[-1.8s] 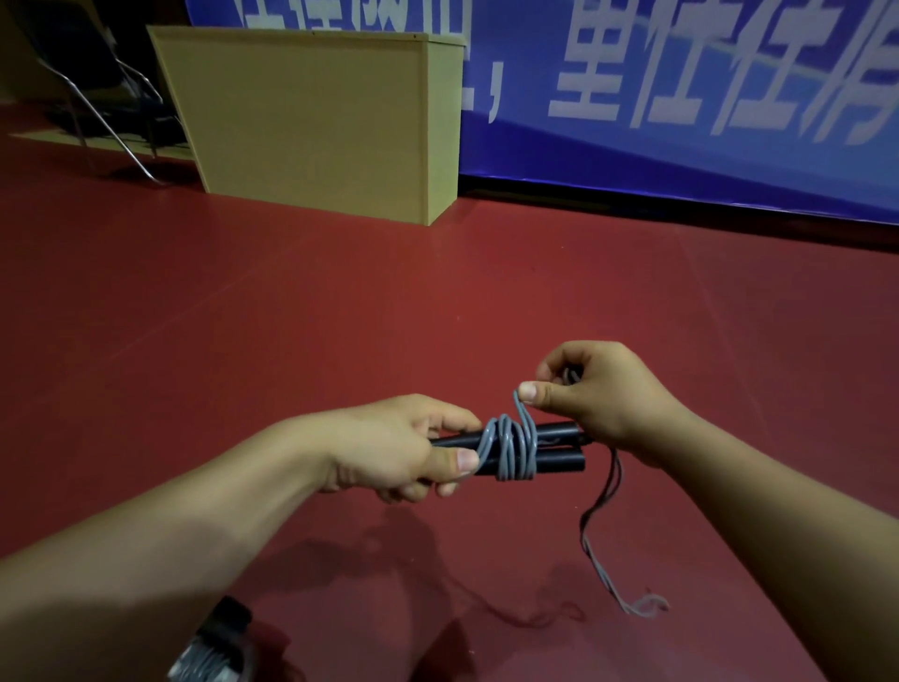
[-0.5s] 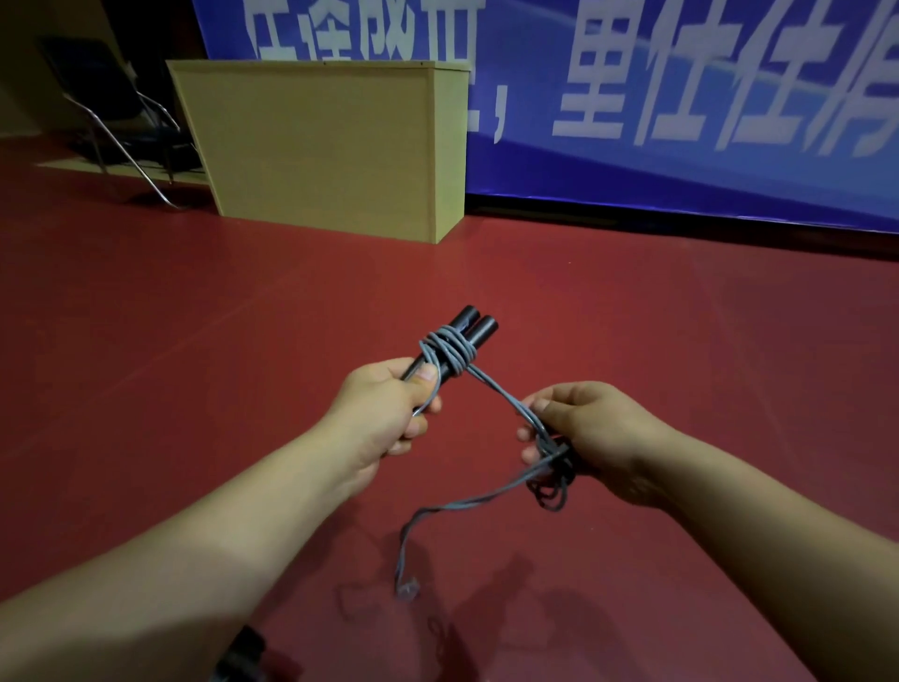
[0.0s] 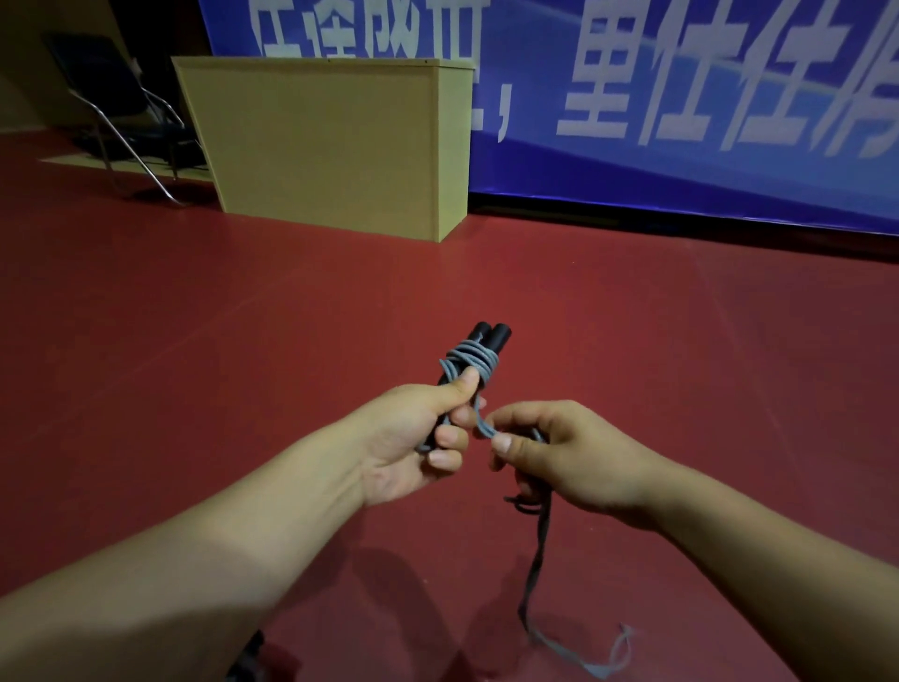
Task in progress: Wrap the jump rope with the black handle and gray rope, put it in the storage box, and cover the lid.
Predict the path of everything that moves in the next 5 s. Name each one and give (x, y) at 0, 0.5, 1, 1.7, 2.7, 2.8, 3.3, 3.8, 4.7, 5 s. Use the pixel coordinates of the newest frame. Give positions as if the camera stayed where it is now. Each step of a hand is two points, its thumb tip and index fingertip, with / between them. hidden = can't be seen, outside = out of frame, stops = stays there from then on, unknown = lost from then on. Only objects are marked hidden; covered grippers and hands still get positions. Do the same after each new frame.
gray jump rope with black handles: (468, 368) (355, 344) (311, 358) (329, 348) (390, 331) (394, 331) (407, 349) (426, 406) (530, 446) (447, 351)
left hand: (484, 375)/(485, 398) (385, 352)/(382, 359) (344, 366)/(341, 369) (358, 358)/(354, 369) (394, 319)/(403, 352) (371, 308)/(406, 350) (418, 366)/(422, 376) (417, 423)/(415, 440) (497, 483)/(507, 481) (437, 385)/(440, 398)
right hand: (493, 434)/(477, 438) (559, 386)/(557, 394) (598, 347)/(610, 409) (585, 383)/(616, 433) (490, 417)/(496, 429) (502, 409)/(508, 423) (489, 425)/(487, 434) (462, 457)/(469, 459) (532, 446)/(548, 426) (497, 405)/(510, 450)

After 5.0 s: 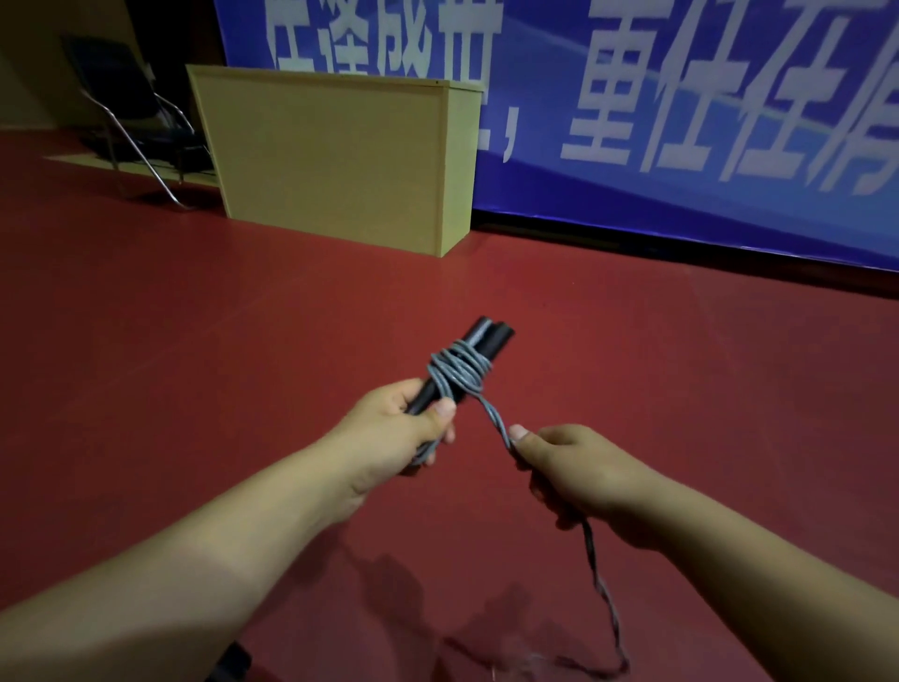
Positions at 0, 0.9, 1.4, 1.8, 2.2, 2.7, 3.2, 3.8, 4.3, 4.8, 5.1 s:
gray jump rope with black handles: (458, 370) (481, 498) (532, 487) (497, 393) (460, 398) (436, 408) (540, 492) (583, 439) (485, 355) (438, 362) (445, 380)
left hand: (447, 404)/(450, 417) (453, 518)/(444, 526) (498, 519)/(504, 523) (480, 432)/(481, 441) (445, 425)/(439, 442) (426, 428)/(411, 438) (510, 514)/(494, 507) (537, 479)/(535, 478) (466, 393)/(472, 402) (423, 386)/(424, 400) (418, 405)/(410, 419)
right hand: (506, 427)/(518, 473) (551, 389)/(566, 406) (544, 402)/(568, 414) (505, 440)/(521, 479) (476, 466)/(491, 485) (475, 447)/(500, 473) (526, 389)/(550, 425) (540, 419)/(553, 422) (514, 446)/(519, 474) (524, 420)/(552, 455) (515, 430)/(526, 464)

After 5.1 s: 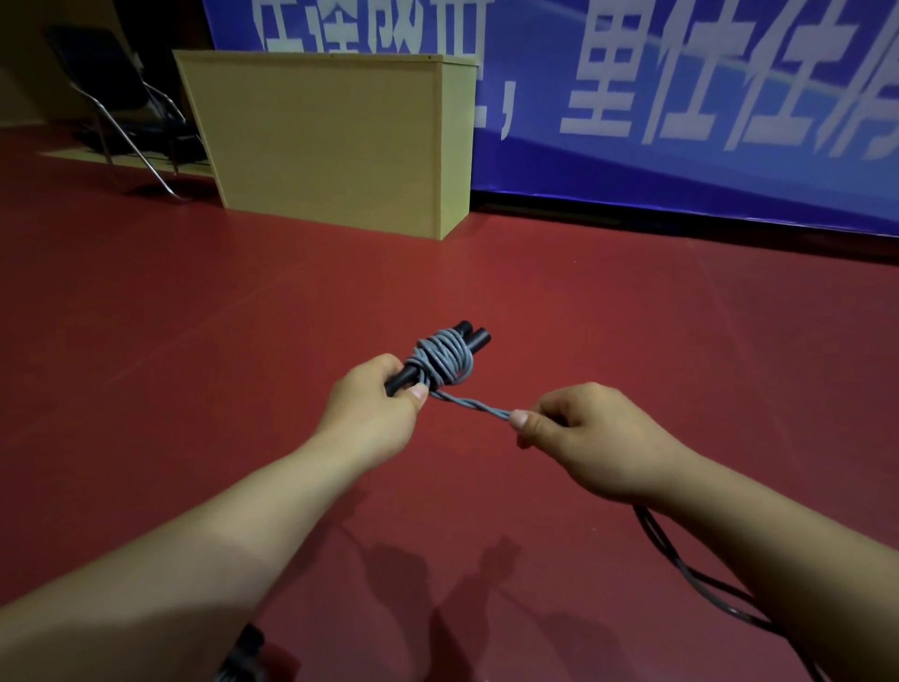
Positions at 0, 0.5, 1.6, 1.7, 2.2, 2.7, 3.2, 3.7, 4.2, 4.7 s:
gray jump rope with black handles: (441, 359) (469, 402) (540, 479) (553, 486) (549, 395) (485, 395) (491, 447) (564, 490) (563, 395) (485, 371)
left hand: (415, 385)/(407, 399) (440, 418)/(429, 426) (507, 483)/(494, 495) (511, 492)/(499, 498) (514, 424)/(509, 442) (455, 411)/(446, 421) (481, 453)/(465, 451) (514, 480)/(519, 485) (528, 415)/(528, 421) (464, 384)/(460, 404)
right hand: (512, 406)/(525, 441) (497, 421)/(514, 453) (548, 395)/(571, 409) (540, 408)/(562, 416) (545, 431)/(545, 440) (484, 451)/(517, 471) (496, 429)/(506, 445) (533, 432)/(557, 430) (541, 435)/(543, 437) (476, 437)/(526, 465)

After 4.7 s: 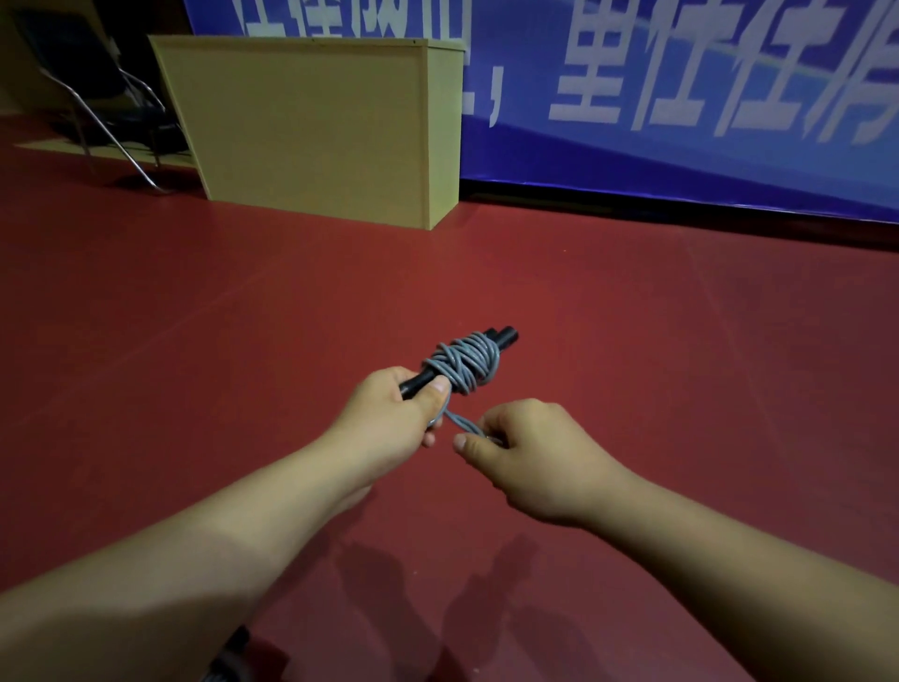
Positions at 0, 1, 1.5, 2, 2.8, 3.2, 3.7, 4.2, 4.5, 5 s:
gray jump rope with black handles: (462, 363) (478, 408) (499, 452) (489, 415) (413, 428) (424, 455) (428, 472) (430, 480) (426, 467) (383, 416)
left hand: (442, 376)/(438, 397) (461, 411)/(449, 419) (462, 450)/(467, 439) (456, 364)/(455, 375) (444, 321)/(474, 371) (454, 348)/(483, 415) (461, 362)/(493, 429) (468, 390)/(484, 429) (463, 380)/(467, 412) (444, 386)/(407, 424)
right hand: (452, 430)/(503, 458) (483, 384)/(513, 421) (498, 408)/(510, 422) (491, 346)/(511, 376) (449, 350)/(452, 346) (467, 339)/(473, 351) (468, 354)/(469, 387) (469, 354)/(488, 387) (471, 343)/(479, 383) (425, 363)/(433, 377)

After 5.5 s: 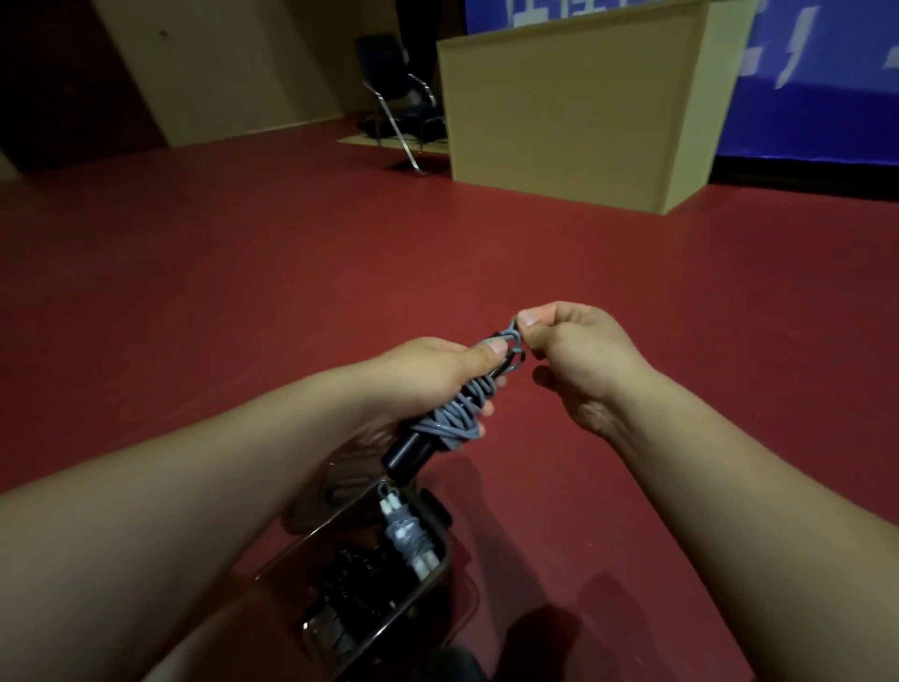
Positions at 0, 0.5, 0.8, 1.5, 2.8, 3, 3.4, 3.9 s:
gray jump rope with black handles: (455, 409) (325, 499) (337, 569) (336, 579) (336, 579) (336, 579) hidden hidden
translucent brown box lid with handle: (337, 485) (337, 485) (337, 485) (331, 481) (316, 473) (334, 502) (363, 581) (360, 582)
left hand: (509, 340)/(506, 389) (349, 447)/(361, 474) (339, 509)/(355, 530) (324, 485)/(313, 483) (256, 521)/(257, 507) (268, 556)/(265, 532) (277, 603)/(271, 617) (276, 624)/(255, 631)
right hand: (516, 323)/(515, 325) (359, 423)/(347, 422) (359, 502)/(348, 500) (364, 519)/(360, 523) (338, 495)/(388, 464) (350, 488)/(411, 459) (383, 499)/(420, 498) (374, 508)/(406, 495)

